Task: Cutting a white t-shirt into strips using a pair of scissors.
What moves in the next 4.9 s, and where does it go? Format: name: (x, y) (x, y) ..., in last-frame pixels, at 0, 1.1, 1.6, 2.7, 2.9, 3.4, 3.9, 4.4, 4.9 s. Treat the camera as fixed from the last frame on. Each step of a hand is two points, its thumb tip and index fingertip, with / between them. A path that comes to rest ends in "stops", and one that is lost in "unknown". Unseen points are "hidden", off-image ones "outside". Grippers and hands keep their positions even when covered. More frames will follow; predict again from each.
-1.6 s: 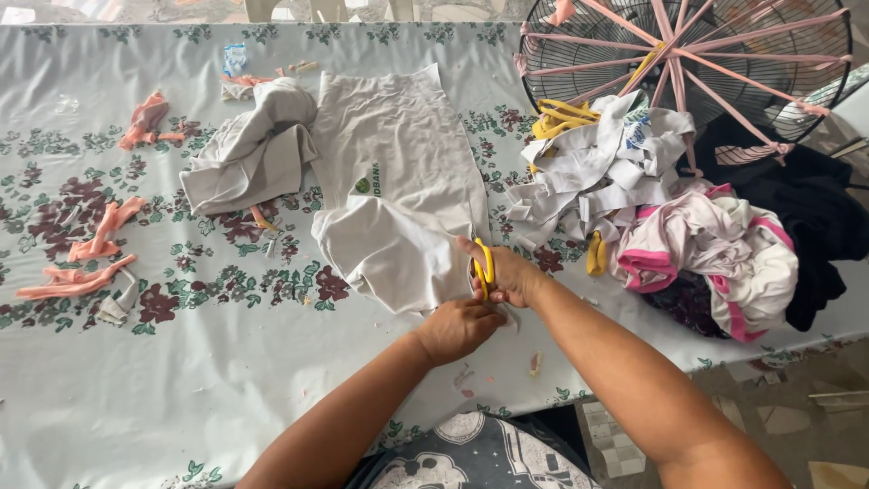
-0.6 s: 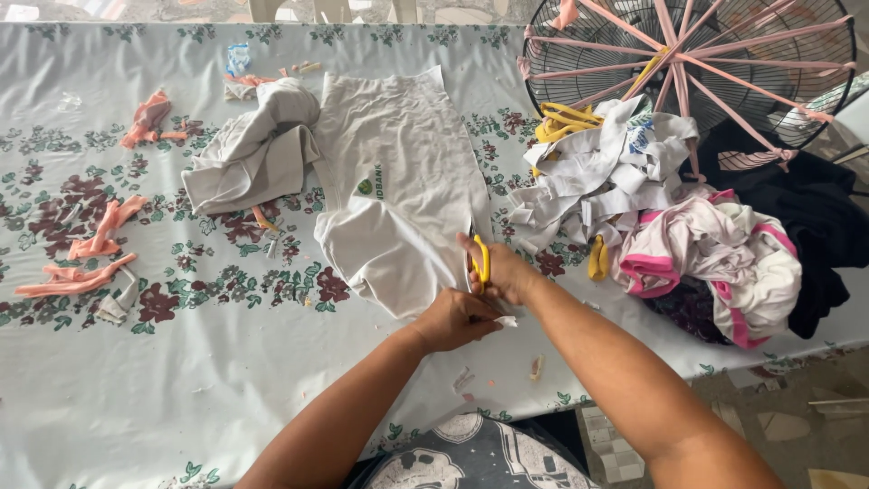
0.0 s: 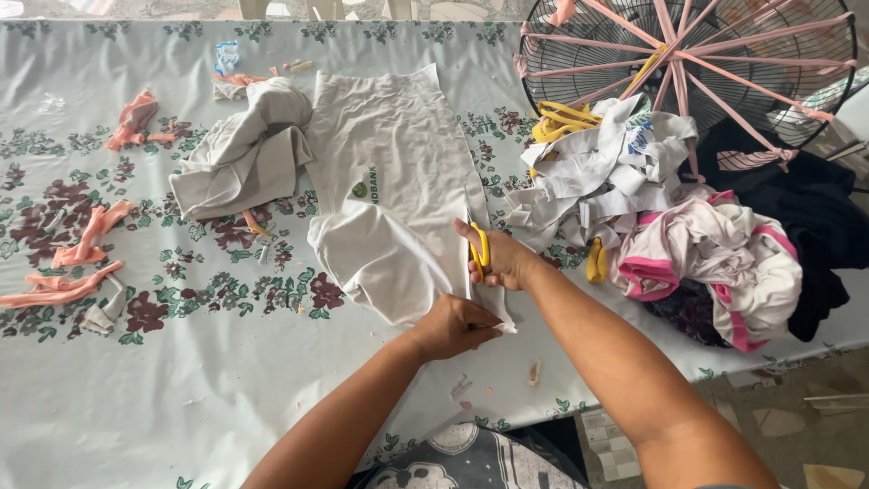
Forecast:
yellow-handled scissors: (478, 243) (473, 229) (472, 220) (471, 221) (471, 218) (471, 212) (468, 208) stops
left hand: (493, 332)/(497, 326) (495, 340)/(498, 331) (493, 343)/(498, 333) (485, 306)/(494, 293) (496, 295)/(495, 298) (497, 302)/(498, 304) (495, 309)/(497, 309) (497, 314)/(499, 315) (486, 326)/(494, 319)
right hand: (458, 215)/(465, 245) (452, 213)/(465, 237) (450, 203)/(462, 227) (449, 199)/(461, 228) (452, 196)/(463, 226) (452, 190)/(463, 220) (447, 184)/(459, 215) (449, 184)/(460, 213) (449, 184)/(450, 209)

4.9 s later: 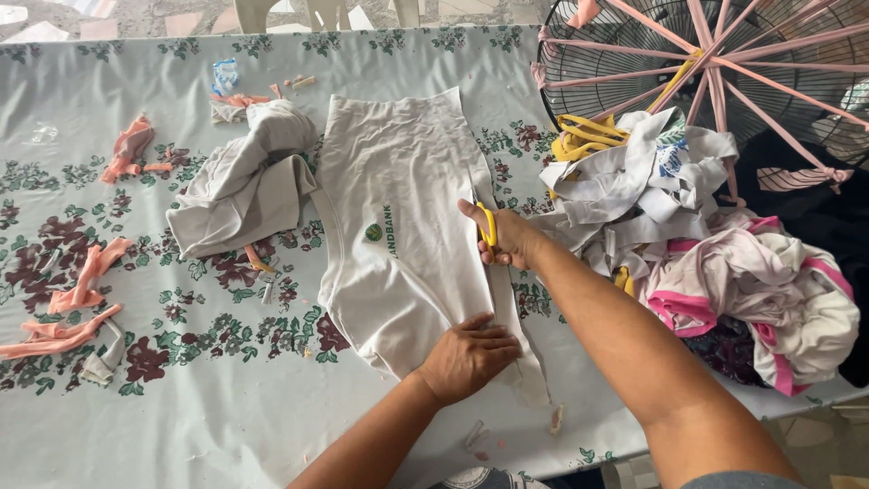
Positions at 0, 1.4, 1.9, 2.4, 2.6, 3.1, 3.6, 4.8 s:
yellow-handled scissors: (485, 220) (479, 201) (479, 199) (474, 192) (470, 193) (472, 186) (469, 180) (463, 162)
left hand: (508, 362)/(516, 352) (514, 369)/(522, 363) (513, 372)/(521, 370) (514, 373)/(520, 372) (514, 373)/(520, 371) (514, 373)/(520, 371) (513, 374)/(520, 371) (514, 383)/(518, 379)
right hand: (464, 202)/(464, 225) (456, 189)/(475, 220) (454, 184)/(469, 216) (451, 175)/(457, 205) (447, 178)/(458, 206) (448, 172)/(461, 199) (446, 165)/(455, 190) (439, 144)/(451, 177)

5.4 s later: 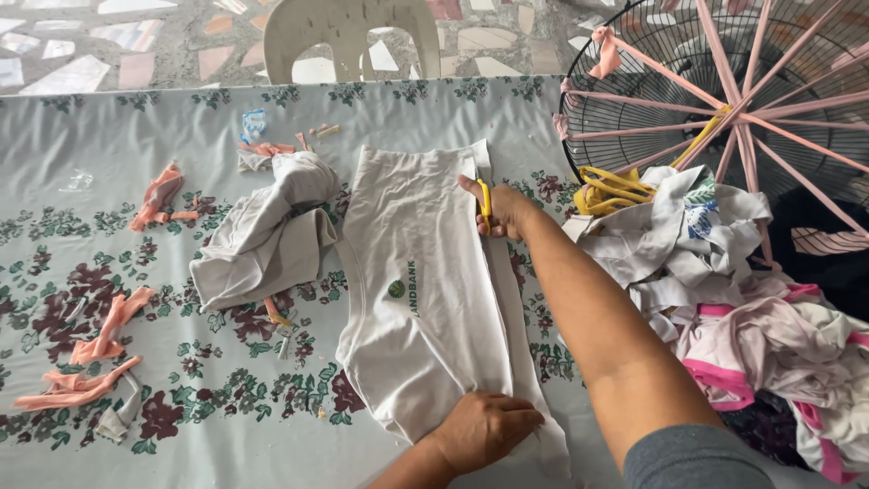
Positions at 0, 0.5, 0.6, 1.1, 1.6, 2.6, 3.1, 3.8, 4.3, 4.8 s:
yellow-handled scissors: (483, 194) (486, 196) (485, 193) (484, 189) (483, 181) (479, 165) (479, 162) (517, 328) (679, 227) (483, 284)
white printed t-shirt: (425, 288) (422, 290) (422, 291) (422, 293) (422, 290) (424, 288) (419, 290) (406, 316) (420, 311) (397, 315)
white fabric strip with colored print: hidden hidden hidden hidden hidden hidden hidden (485, 323) (754, 197) (704, 211)
left hand: (532, 425)/(535, 420) (530, 420)/(536, 418) (530, 422)/(536, 420) (528, 426)/(538, 423) (526, 424)/(537, 420) (528, 425)/(539, 423) (521, 422)/(531, 419) (476, 359)/(472, 341) (370, 344)/(320, 293) (301, 305)/(260, 281)
right hand: (461, 179)/(469, 209) (464, 183)/(462, 202) (463, 177)/(466, 205) (460, 172)/(472, 205) (459, 163)/(472, 194) (462, 149)/(476, 179) (460, 145)/(472, 175) (489, 335)/(492, 307) (672, 212)/(717, 185) (476, 314)/(493, 278)

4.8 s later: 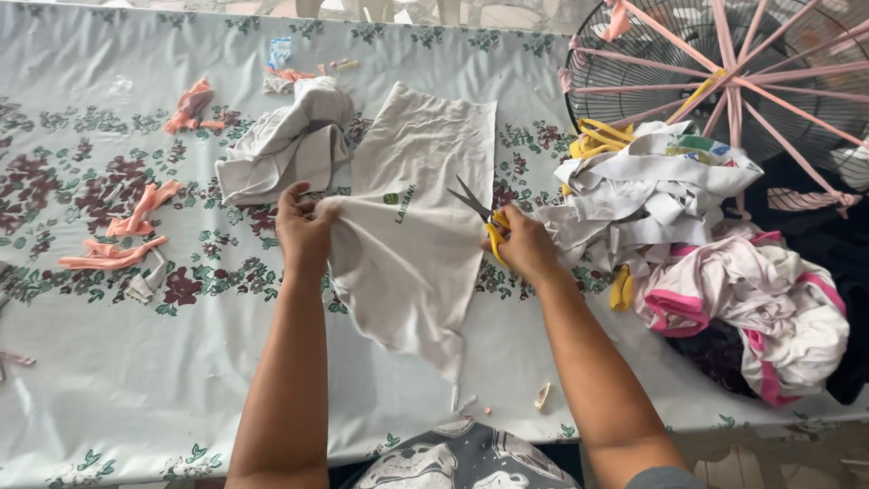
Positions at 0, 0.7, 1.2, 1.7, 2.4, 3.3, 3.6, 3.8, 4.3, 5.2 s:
yellow-handled scissors: (490, 221) (495, 135) (577, 104) (553, 11) (571, 205) (545, 252) (551, 245) (581, 248) (559, 250) (507, 272)
white printed t-shirt: (414, 228) (414, 216) (446, 176) (508, 162) (473, 182) (469, 192) (471, 191) (479, 191) (474, 193) (482, 187)
left hand: (335, 209)/(304, 184) (433, 337)/(432, 310) (390, 289)/(390, 285) (444, 259)/(446, 251) (435, 294)/(439, 259) (435, 298)/(441, 265) (436, 297)/(442, 266) (434, 297)/(440, 265) (436, 292)/(442, 261) (441, 282)/(441, 253)
right hand: (481, 246)/(499, 218) (481, 150)/(507, 138) (558, 91)/(573, 88) outside (548, 215)/(573, 205) (530, 272)/(546, 235) (540, 262)/(551, 243) (565, 262)/(572, 248) (546, 271)/(561, 252) (487, 296)/(517, 264)

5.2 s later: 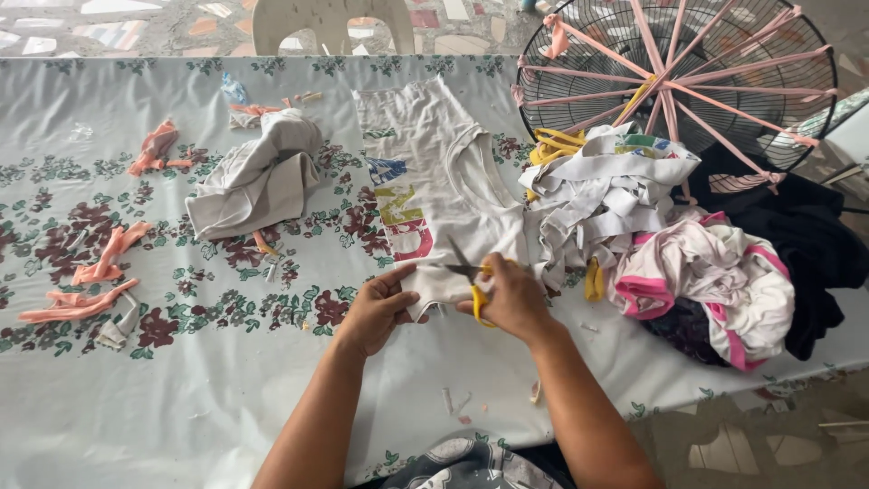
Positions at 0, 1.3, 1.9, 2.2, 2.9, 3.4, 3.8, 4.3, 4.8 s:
yellow-handled scissors: (477, 281) (548, 269) (459, 363) (461, 377) (453, 366) (451, 364) (452, 361) stops
left hand: (413, 298)/(411, 269) (422, 306)/(390, 267) (418, 305)/(414, 294) (419, 306)/(405, 283) (429, 320)/(398, 280) (429, 320)/(399, 281) stops
right hand: (459, 307)/(485, 273) (527, 288)/(548, 261) (441, 356)/(452, 383) (451, 364)/(450, 394) (434, 366)/(441, 385) (431, 368)/(442, 387) (433, 364)/(444, 383) (437, 363)/(452, 385) (431, 356)/(449, 379)

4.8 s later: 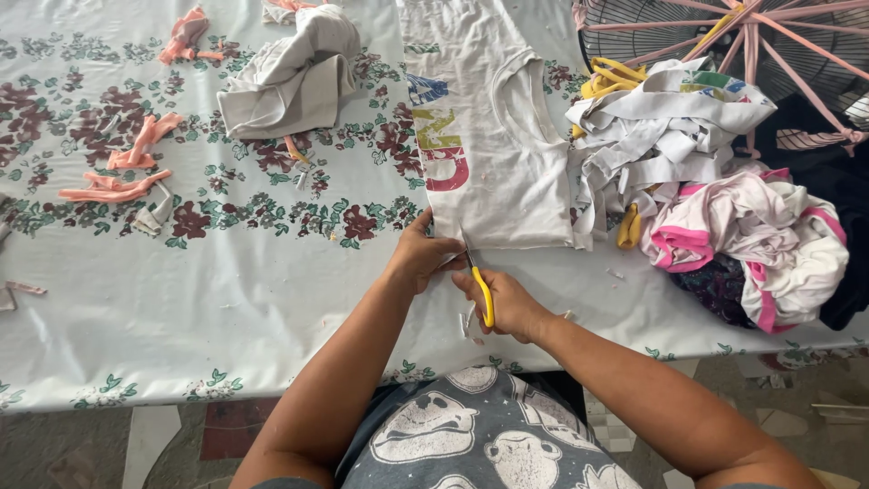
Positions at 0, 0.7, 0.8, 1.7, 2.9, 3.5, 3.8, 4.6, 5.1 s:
yellow-handled scissors: (478, 278) (483, 272) (483, 272) (480, 262) (482, 254) (481, 248) (481, 242) (474, 236) (471, 229)
left hand: (462, 246)/(434, 207) (463, 224)/(456, 227) (459, 222)/(451, 228) (464, 242)/(450, 231) (466, 248)/(464, 247) (469, 253)/(468, 250) (471, 252)/(470, 252) (470, 264)/(467, 264) (469, 265)/(465, 264)
right hand: (457, 275)/(471, 300) (466, 255)/(468, 282) (466, 254)/(467, 281) (459, 252)/(470, 283) (460, 244)/(473, 274) (460, 241)/(472, 266) (459, 230)/(473, 260) (453, 212)/(468, 247) (453, 205)/(464, 239)

